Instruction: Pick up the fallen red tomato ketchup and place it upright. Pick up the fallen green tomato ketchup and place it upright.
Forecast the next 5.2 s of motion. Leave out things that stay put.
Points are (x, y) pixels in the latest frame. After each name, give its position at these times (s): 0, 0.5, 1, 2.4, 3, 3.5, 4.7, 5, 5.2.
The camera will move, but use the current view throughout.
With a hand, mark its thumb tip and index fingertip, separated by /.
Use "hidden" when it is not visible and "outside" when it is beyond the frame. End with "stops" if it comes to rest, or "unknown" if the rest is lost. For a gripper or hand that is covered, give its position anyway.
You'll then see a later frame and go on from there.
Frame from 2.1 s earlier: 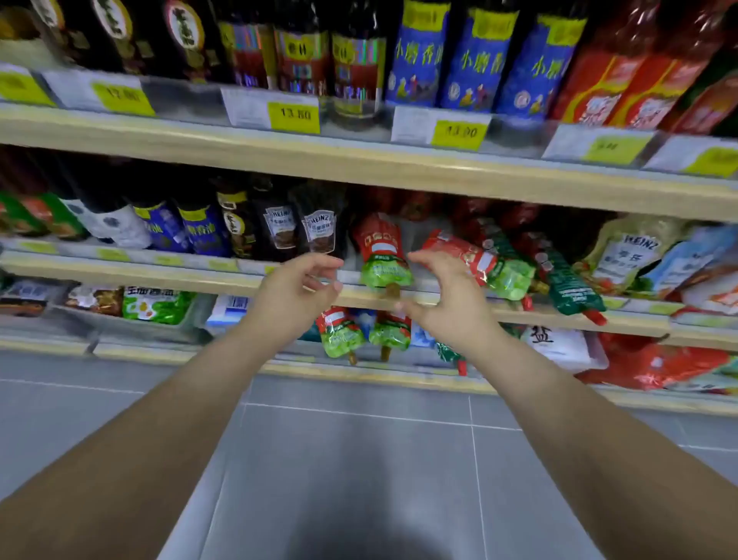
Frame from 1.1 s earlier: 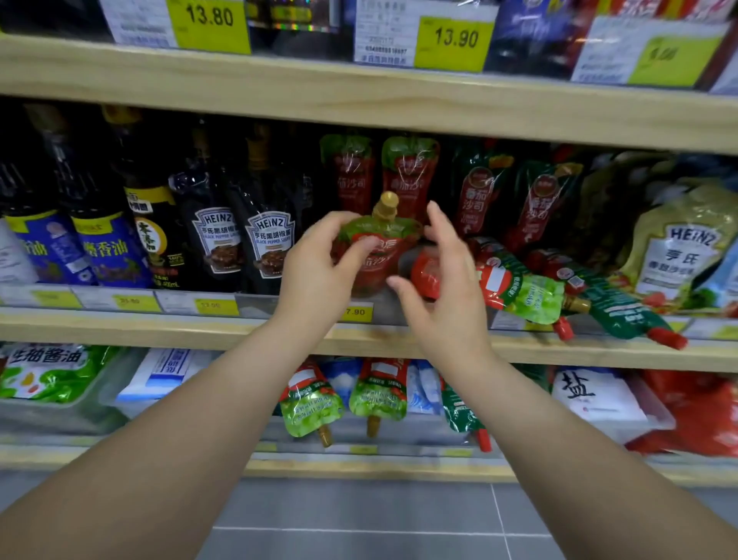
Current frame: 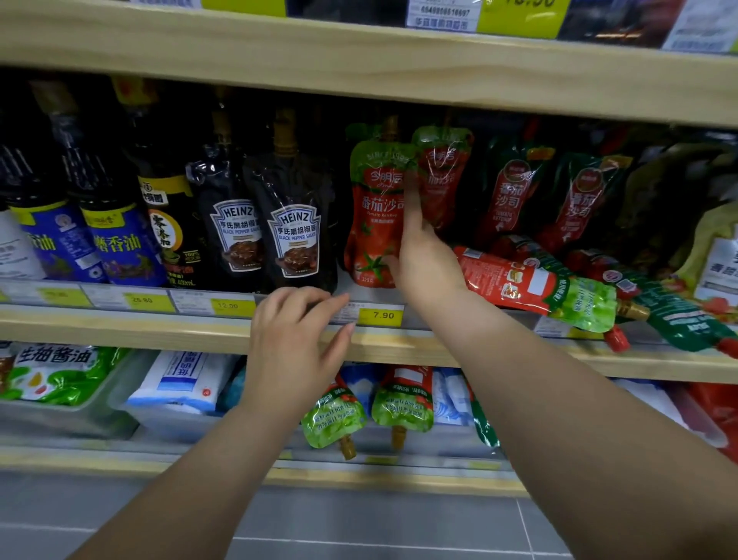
red ketchup pouch with light green top: (530, 289) (520, 283) (534, 284) (464, 227) (458, 215) stops
dark green ketchup pouch with red cap: (536, 259) (536, 259) (536, 259) (536, 259) (536, 259) (556, 278) (567, 245) (557, 242) (541, 234)
left hand: (348, 322)/(342, 296) (403, 336)/(391, 305) (526, 318)/(518, 258) (412, 325)/(401, 301) (412, 328)/(404, 300) (509, 328)/(497, 291) (572, 206)/(560, 201) (526, 304)/(520, 257) (490, 340)/(481, 308)
right hand: (394, 255)/(411, 174) (495, 343)/(511, 272) (580, 305)/(561, 296) (458, 264)/(506, 177) (456, 252)/(492, 182) (600, 348)/(576, 287) (557, 281)/(646, 189) (553, 272)/(618, 188) (547, 262)/(590, 184)

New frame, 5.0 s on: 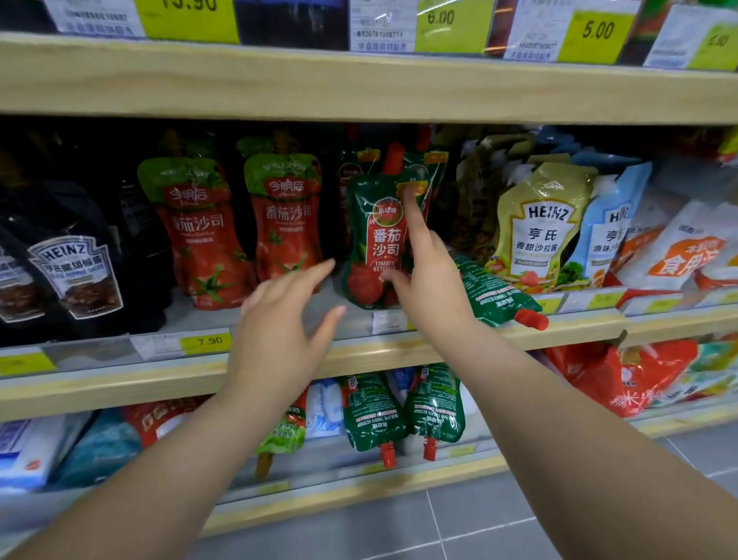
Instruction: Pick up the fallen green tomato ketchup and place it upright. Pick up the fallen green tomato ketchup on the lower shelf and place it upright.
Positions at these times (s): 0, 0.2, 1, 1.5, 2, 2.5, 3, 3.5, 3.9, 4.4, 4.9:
dark green ketchup pouch with red cap: (383, 239) (375, 232) (361, 221) (351, 218) stops
dark green ketchup pouch with red cap: (484, 291) (484, 291) (484, 291) (464, 278) (472, 266) (459, 247) (440, 233) (425, 220) (420, 213) stops
left hand: (343, 307)/(332, 260) (323, 348)/(316, 316) (331, 342)/(321, 312) (434, 315)/(427, 272) (477, 280)/(467, 244) (456, 236)/(445, 234) (423, 299)/(407, 258) (384, 334)/(390, 303) (389, 337)/(390, 306) (370, 456)/(367, 426) (371, 450)/(369, 405)
right hand: (384, 269)/(410, 183) (383, 259)/(396, 181) (376, 266)/(395, 202) (515, 318)/(487, 283) (525, 270)/(508, 255) (469, 289)/(519, 203) (444, 271)/(481, 191) (441, 254)/(460, 180) (438, 277)/(456, 224) (391, 470)/(375, 408) (399, 437)/(388, 414)

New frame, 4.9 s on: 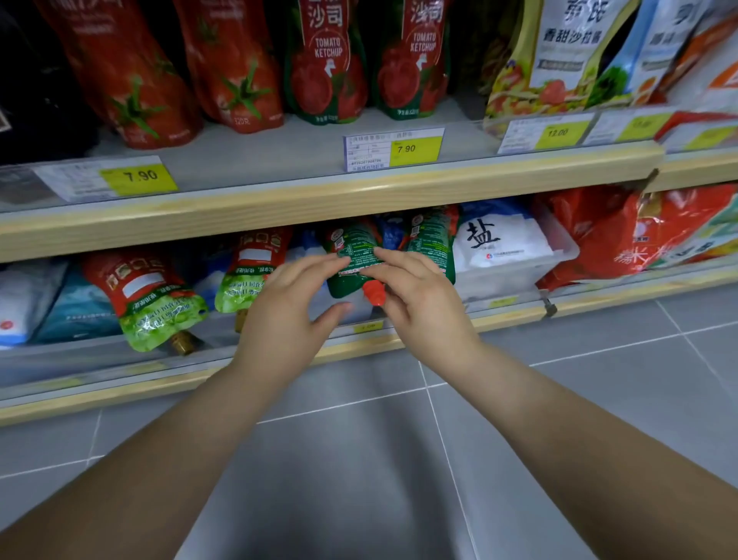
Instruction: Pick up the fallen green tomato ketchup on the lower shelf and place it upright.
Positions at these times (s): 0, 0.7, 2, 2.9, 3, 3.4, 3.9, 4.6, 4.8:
dark green ketchup pouch with red cap: (355, 254) (402, 215) (444, 26) (468, 19) stops
dark green ketchup pouch with red cap: (431, 242) (431, 242) (431, 242) (431, 242) (423, 256) (431, 243) (452, 224) (433, 77) outside
left hand: (349, 303)/(346, 258) (383, 128)/(386, 115) (359, 178)/(347, 132) (364, 286)/(365, 263) (365, 300)/(364, 272) (399, 302)/(395, 251) (445, 176)/(452, 174) outside (326, 90)/(310, 42)
right hand: (381, 291)/(368, 268) (389, 222)/(491, 101) (435, 89)/outside (441, 310)/(415, 252) (439, 308)/(414, 257) (445, 277)/(437, 254) (476, 193)/(473, 168) (390, 191)/(485, 15) (392, 105)/outside

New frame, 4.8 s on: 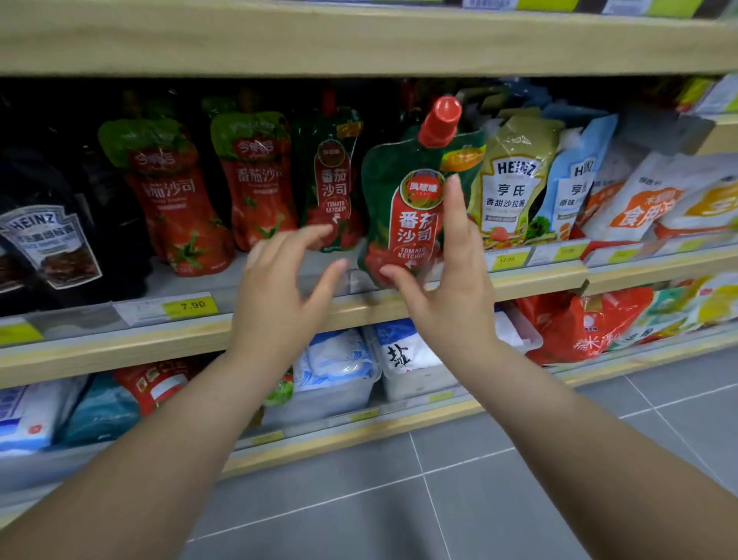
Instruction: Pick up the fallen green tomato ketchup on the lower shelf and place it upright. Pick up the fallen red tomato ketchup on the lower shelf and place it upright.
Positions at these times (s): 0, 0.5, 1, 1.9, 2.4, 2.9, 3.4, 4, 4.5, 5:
dark green ketchup pouch with red cap: (415, 210) (364, 200) (372, 200) (382, 197) stops
red ketchup pouch with light green top: (280, 387) (280, 387) (280, 387) (261, 370) (241, 383) (248, 329) (260, 197) (285, 209) (299, 204) (299, 204)
red ketchup pouch with light green top: (159, 384) (159, 384) (159, 384) (159, 384) (159, 384) (159, 384) (159, 384) (159, 384) (159, 384) (146, 401)
left hand: (344, 258)/(332, 226) (309, 304)/(301, 277) (303, 309)/(296, 280) (219, 437)/(218, 394) (235, 367)/(239, 346) (222, 259)/(225, 255) (202, 293)/(186, 263) (218, 321)/(203, 287) (143, 401)/(151, 367) (93, 463)/(106, 414)
right hand: (387, 263)/(451, 177) (347, 250)/(388, 171) (355, 259)/(392, 197) (282, 418)/(263, 399) (250, 365)/(242, 338) (218, 418)/(273, 302) (247, 265)/(300, 171) (279, 256)/(310, 178) (182, 421)/(177, 377) (196, 437)/(165, 401)

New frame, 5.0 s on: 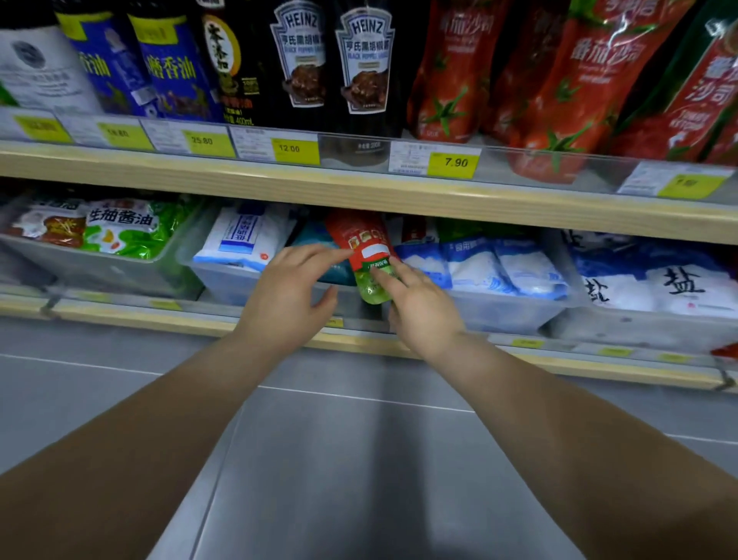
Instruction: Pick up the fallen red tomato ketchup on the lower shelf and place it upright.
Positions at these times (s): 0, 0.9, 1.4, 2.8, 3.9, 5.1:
dark green ketchup pouch with red cap: (695, 92) (695, 92) (695, 92) (695, 92) (695, 92) (653, 72)
red ketchup pouch with light green top: (588, 75) (588, 75) (588, 75) (601, 54) (586, 53) (586, 53)
red ketchup pouch with light green top: (367, 254) (438, 194) (554, 2) (487, 34) (467, 43) (467, 43)
left hand: (332, 289)/(348, 250) (423, 146)/(433, 146) (439, 134)/(423, 105) (501, 113)/outside (571, 112)/(559, 26) (687, 126)/outside
right hand: (394, 302)/(374, 261) (406, 259)/(478, 128) (473, 126)/outside (545, 116)/(652, 5) (635, 110)/(727, 26) (725, 115)/outside

